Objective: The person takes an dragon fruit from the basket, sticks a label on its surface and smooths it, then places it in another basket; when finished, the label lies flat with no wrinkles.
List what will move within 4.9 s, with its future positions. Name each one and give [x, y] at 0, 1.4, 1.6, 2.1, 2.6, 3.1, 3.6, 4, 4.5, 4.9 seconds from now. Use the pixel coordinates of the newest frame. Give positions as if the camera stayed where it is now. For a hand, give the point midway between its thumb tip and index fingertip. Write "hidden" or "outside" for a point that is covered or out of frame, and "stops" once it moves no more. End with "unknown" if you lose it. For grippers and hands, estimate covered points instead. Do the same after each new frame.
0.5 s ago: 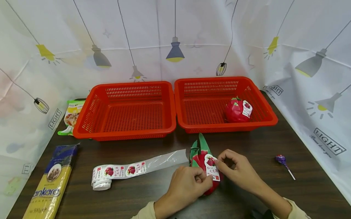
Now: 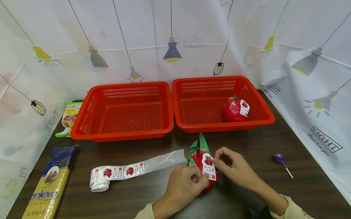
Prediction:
red dragon fruit with long green leaves and a white label: [203, 169] [204, 167] [204, 167] [201, 174] [204, 105] [212, 102] [214, 108] [214, 109] [213, 109] [210, 110]
left hand: [208, 179] [211, 165] [211, 165] [209, 168] [214, 107] [222, 102] [224, 108] [223, 109] [221, 109] [209, 104]
right hand: [219, 159] [271, 110] stops

